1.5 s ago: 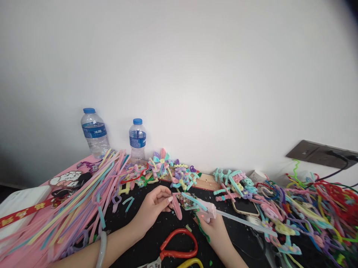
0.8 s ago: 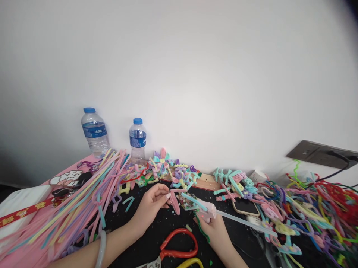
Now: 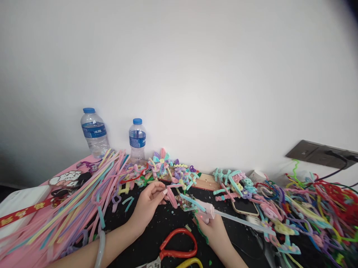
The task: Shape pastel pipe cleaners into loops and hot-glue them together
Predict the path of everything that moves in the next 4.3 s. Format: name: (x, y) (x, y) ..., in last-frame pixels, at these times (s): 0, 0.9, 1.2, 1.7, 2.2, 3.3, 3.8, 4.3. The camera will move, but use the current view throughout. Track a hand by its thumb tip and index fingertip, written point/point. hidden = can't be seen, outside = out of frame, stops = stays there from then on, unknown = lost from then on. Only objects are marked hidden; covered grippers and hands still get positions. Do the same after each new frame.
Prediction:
pink looped pipe cleaner: (172, 197) (178, 209) (180, 211) stops
pale pink hot glue gun: (204, 211) (195, 197) (199, 198) stops
left hand: (168, 189)/(165, 190) (175, 200)/(173, 198) (177, 205)/(175, 201) (178, 208)/(176, 203) (178, 210)/(177, 203) (179, 209)/(178, 209) stops
right hand: (195, 213)/(190, 212) (197, 213)/(195, 193) (190, 222)/(187, 200) (192, 217)/(185, 207) (192, 217)/(184, 207) stops

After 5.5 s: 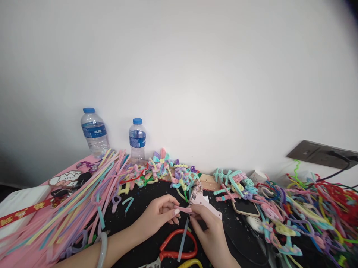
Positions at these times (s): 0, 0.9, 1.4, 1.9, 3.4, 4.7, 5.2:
left hand: (181, 209)/(180, 208) (177, 214)/(181, 210) (178, 217)/(182, 210) (179, 214)/(181, 213) (181, 213)/(180, 213) (179, 215)/(180, 211) (172, 199)/(176, 198)

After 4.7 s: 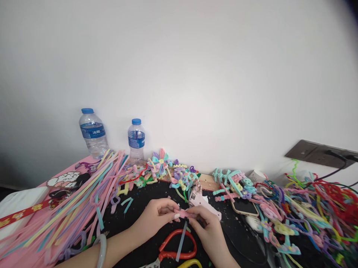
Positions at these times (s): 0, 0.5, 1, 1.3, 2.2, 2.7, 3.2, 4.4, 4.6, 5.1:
pink looped pipe cleaner: (182, 214) (184, 209) (184, 209) (183, 208) (182, 217) (183, 214) (182, 213) (176, 196) stops
pale pink hot glue gun: (199, 199) (199, 199) (199, 199) (199, 199) (199, 199) (199, 199) (199, 199) (200, 202) (204, 207) (204, 210)
left hand: (179, 215)/(179, 211) (172, 199)/(175, 198) (172, 206)/(174, 212) (174, 206)/(178, 203) (179, 216)/(181, 213) (180, 213)/(180, 212) (179, 212)/(180, 211) (171, 195)/(173, 195) stops
right hand: (189, 216)/(185, 214) (191, 213)/(188, 211) (190, 213)/(188, 211) (189, 212)/(188, 211) (186, 214)/(186, 220) (186, 217)/(185, 209) (188, 215)/(185, 207) (200, 208)/(196, 200) (198, 209)/(194, 205) (196, 213)/(195, 218)

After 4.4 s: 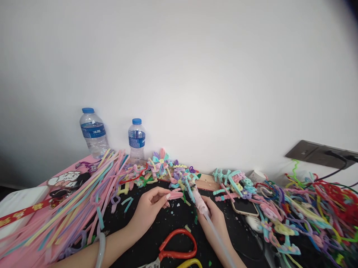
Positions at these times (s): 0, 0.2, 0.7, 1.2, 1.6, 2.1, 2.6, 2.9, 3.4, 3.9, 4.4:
pale pink hot glue gun: (200, 202) (204, 206) (203, 209) (202, 211) (201, 212) (201, 212) (201, 211) stops
right hand: (199, 208)/(196, 200) (197, 209)/(194, 205) (195, 213)/(194, 218) (194, 214)/(191, 216) (193, 215)/(190, 219) (193, 214)/(190, 219) (194, 214)/(189, 212) (194, 214)/(188, 208) (194, 213)/(188, 203) stops

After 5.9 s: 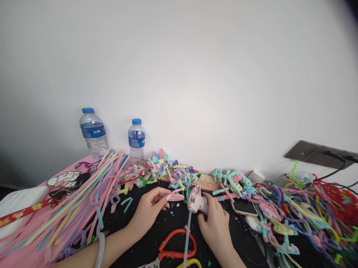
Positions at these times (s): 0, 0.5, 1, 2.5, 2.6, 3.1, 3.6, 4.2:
pink looped pipe cleaner: (176, 197) (182, 213) stops
left hand: (170, 195)/(172, 195) (177, 209)/(179, 210) (178, 211)/(179, 212) (179, 217)/(182, 216) stops
right hand: (205, 213)/(202, 196) (191, 218)/(186, 205) (190, 216)/(185, 210) (187, 217)/(185, 214) (187, 217)/(187, 215) (186, 215)/(190, 217) (187, 215)/(187, 215) (187, 216)/(187, 212)

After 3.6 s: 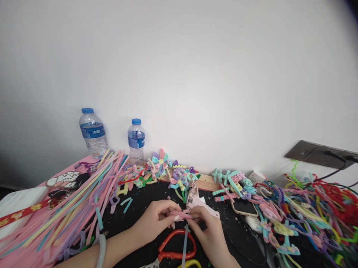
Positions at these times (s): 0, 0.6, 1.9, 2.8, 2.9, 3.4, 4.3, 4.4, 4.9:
pink looped pipe cleaner: (182, 215) (181, 214) (174, 197) stops
pale pink hot glue gun: (197, 201) (197, 201) (206, 205) (204, 210) stops
left hand: (179, 217)/(182, 215) (181, 217)/(183, 216) (171, 198)/(173, 196) stops
right hand: (187, 217)/(188, 216) (188, 217)/(188, 213) (200, 208)/(197, 205) (196, 212)/(195, 218) (196, 212)/(195, 218) (196, 212)/(194, 217) (196, 211)/(194, 215) (196, 212)/(194, 216) (196, 212)/(196, 219)

